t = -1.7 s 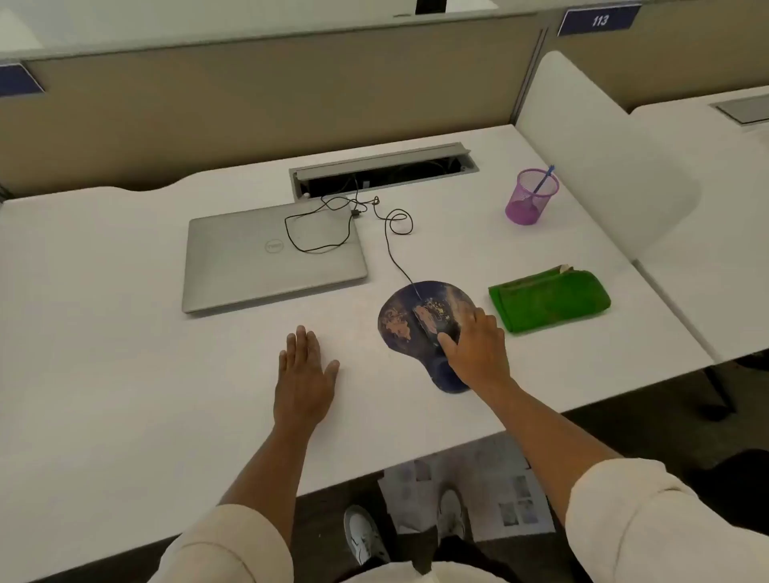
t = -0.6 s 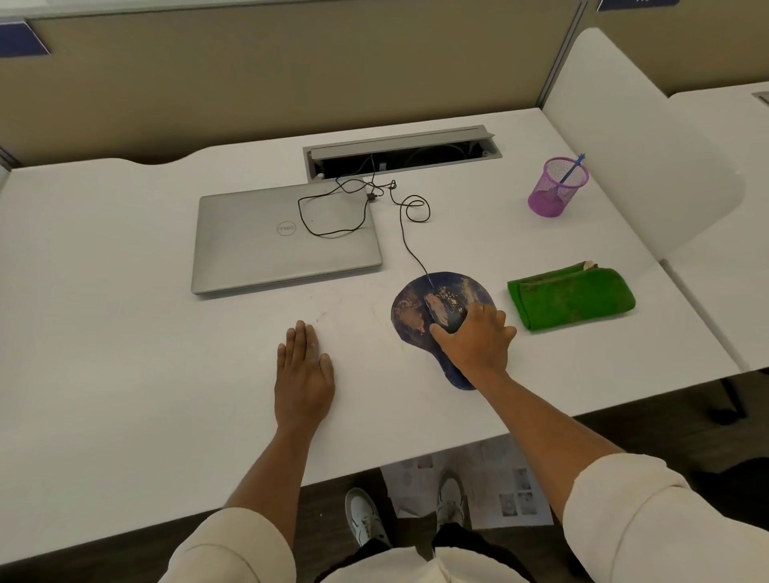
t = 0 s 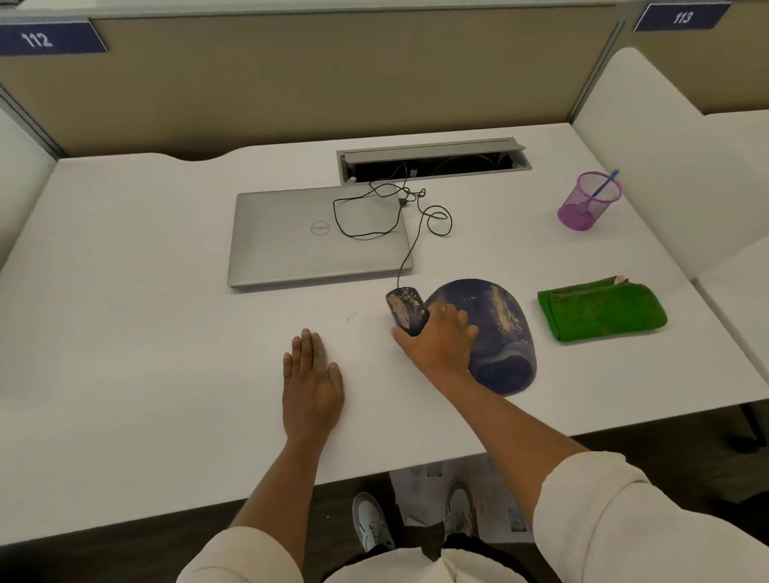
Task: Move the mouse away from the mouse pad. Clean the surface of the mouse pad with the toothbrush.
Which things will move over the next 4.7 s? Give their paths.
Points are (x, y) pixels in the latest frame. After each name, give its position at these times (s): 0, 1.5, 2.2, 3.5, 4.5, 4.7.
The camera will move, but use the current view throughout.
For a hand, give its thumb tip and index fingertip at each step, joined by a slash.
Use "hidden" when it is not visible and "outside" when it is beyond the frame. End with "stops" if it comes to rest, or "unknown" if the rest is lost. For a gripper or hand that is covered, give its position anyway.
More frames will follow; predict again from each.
black wired mouse: (407, 310) (363, 331) stops
blue toothbrush: (600, 189) (600, 189) (600, 189) (610, 183) (645, 159) (633, 166)
left hand: (328, 364)/(308, 334) (328, 363)/(305, 334) (413, 298)/(392, 264) (530, 248)/(510, 221) (531, 247)/(509, 221) (519, 246)/(496, 223)
right hand: (395, 325)/(430, 314) (382, 329)/(415, 322) (516, 289)/(520, 283) (614, 171)/(619, 174) (654, 142)/(655, 149) (645, 144)/(644, 153)

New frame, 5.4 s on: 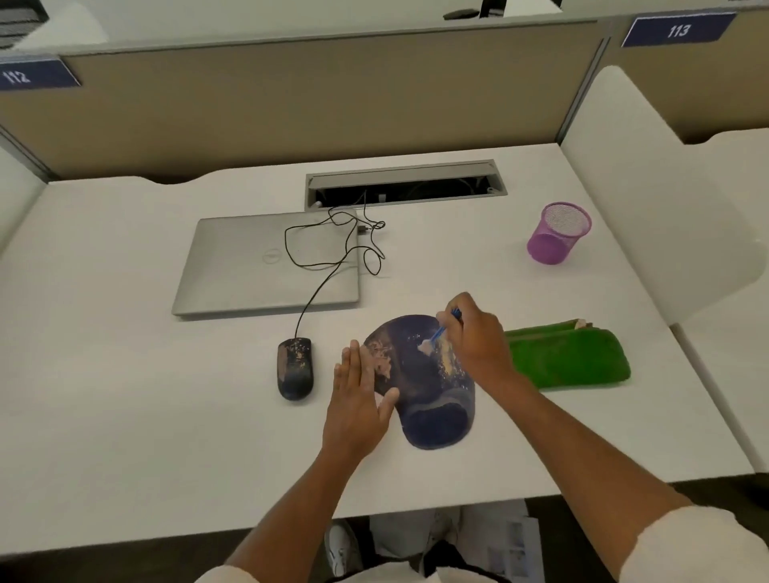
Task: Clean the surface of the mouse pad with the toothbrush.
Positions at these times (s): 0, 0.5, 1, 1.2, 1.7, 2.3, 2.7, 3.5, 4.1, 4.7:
blue toothbrush: (441, 329) (424, 370) (443, 314) (446, 317) (457, 321) (467, 322) (467, 323) (424, 326) (413, 323) (409, 324)
left hand: (393, 389)/(358, 346) (390, 412)/(347, 364) (395, 408)/(353, 359) (395, 407)/(354, 359) (395, 405)/(354, 360) (394, 404)/(353, 358) stops
right hand: (440, 318)/(451, 324) (423, 365)/(424, 365) (446, 309)/(447, 315) (447, 315)/(447, 321) (453, 322)/(452, 334) (470, 311)/(472, 323) (473, 311)/(469, 320) (428, 314)/(429, 323) (417, 313)/(416, 322) (410, 316)/(409, 324)

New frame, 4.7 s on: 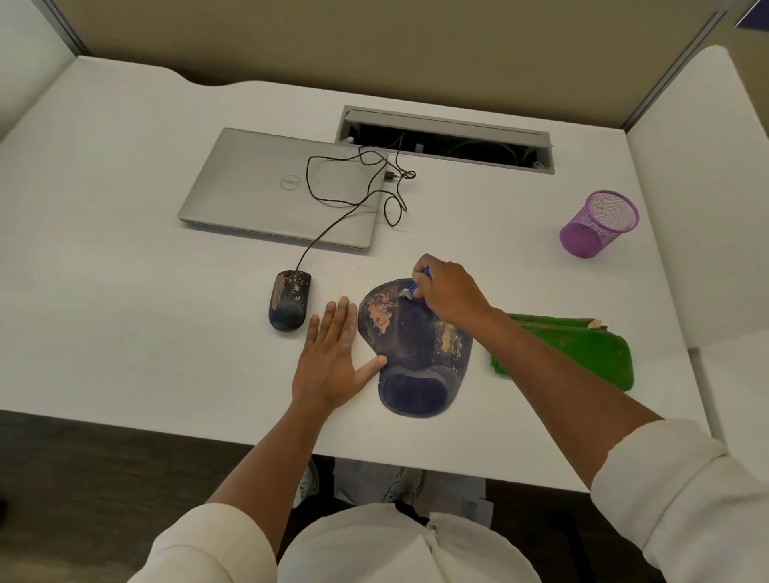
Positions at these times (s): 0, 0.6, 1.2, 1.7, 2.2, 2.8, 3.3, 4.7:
blue toothbrush: (416, 282) (428, 282) (454, 291) (465, 282) (468, 302) (459, 299) (452, 300) (422, 315)
right hand: (418, 273)/(416, 282) (432, 270)/(428, 280) (462, 278)/(456, 290) (476, 276)/(470, 283) (476, 294)/(470, 302) (468, 289)/(464, 299) (459, 294)/(454, 300) (425, 297)/(421, 308)

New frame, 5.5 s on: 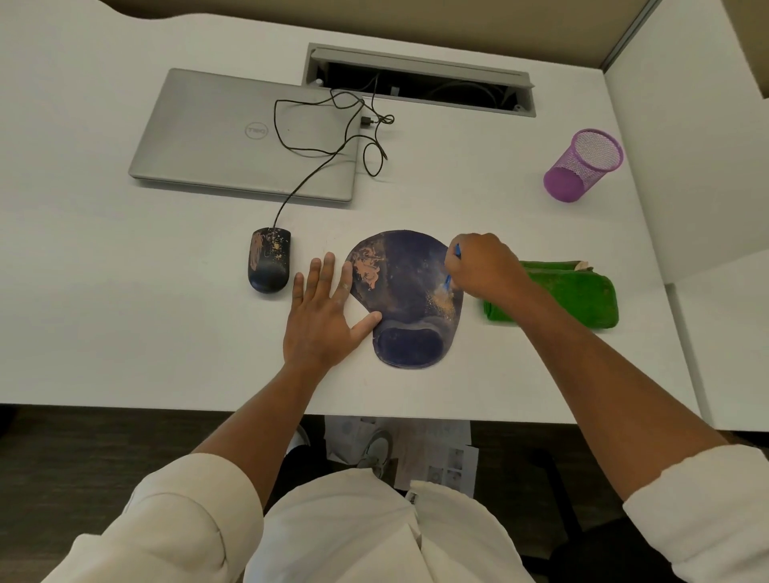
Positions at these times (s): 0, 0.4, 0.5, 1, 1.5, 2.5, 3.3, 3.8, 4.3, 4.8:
blue toothbrush: (452, 270) (458, 268) (459, 254) (455, 241) (451, 236) (437, 245) (451, 245) (443, 256) (435, 275) (442, 300)
right hand: (460, 253)/(458, 263) (465, 256)/(460, 265) (467, 243)/(462, 253) (459, 233)/(456, 241) (461, 223)/(455, 233) (444, 235)/(438, 242) (454, 244)/(447, 244) (445, 258)/(441, 258) (443, 272)/(438, 275) (450, 285)/(448, 289)

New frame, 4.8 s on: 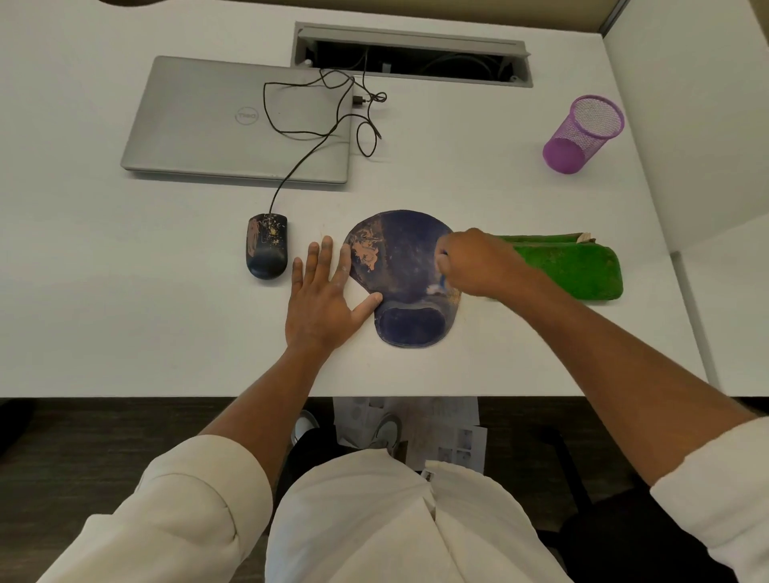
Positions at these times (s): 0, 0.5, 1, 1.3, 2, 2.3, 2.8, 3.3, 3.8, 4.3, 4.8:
blue toothbrush: (442, 278) (446, 267) (447, 265) (453, 289) (455, 271) (458, 284) (456, 274) (463, 253) (470, 257) (465, 245) (442, 242)
right hand: (450, 262)/(448, 266) (451, 255)/(445, 264) (452, 265)/(445, 275) (460, 288)/(457, 297) (459, 274)/(449, 273) (466, 284)/(451, 289) (465, 275)/(451, 281) (470, 255)/(456, 258) (478, 251)/(466, 255) (470, 240)/(461, 247) (449, 235)/(440, 239)

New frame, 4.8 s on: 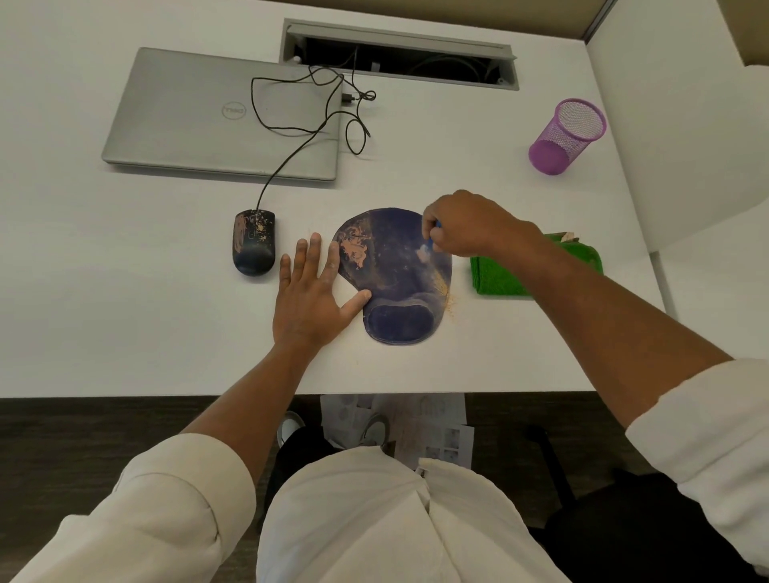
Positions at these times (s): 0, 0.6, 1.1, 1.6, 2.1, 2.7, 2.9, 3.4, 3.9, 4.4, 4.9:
blue toothbrush: (430, 239) (418, 236) (449, 268) (453, 276) (465, 261) (464, 289) (452, 292) (460, 295) (440, 282) (447, 254) (447, 260)
right hand: (438, 233)/(429, 237) (424, 242)/(419, 244) (455, 265)/(449, 270) (461, 269)/(453, 278) (470, 260)/(462, 269) (469, 282)/(459, 290) (459, 286)/(449, 292) (463, 283)/(454, 292) (449, 270)/(439, 277) (449, 231)/(443, 240) (451, 243)/(446, 255)

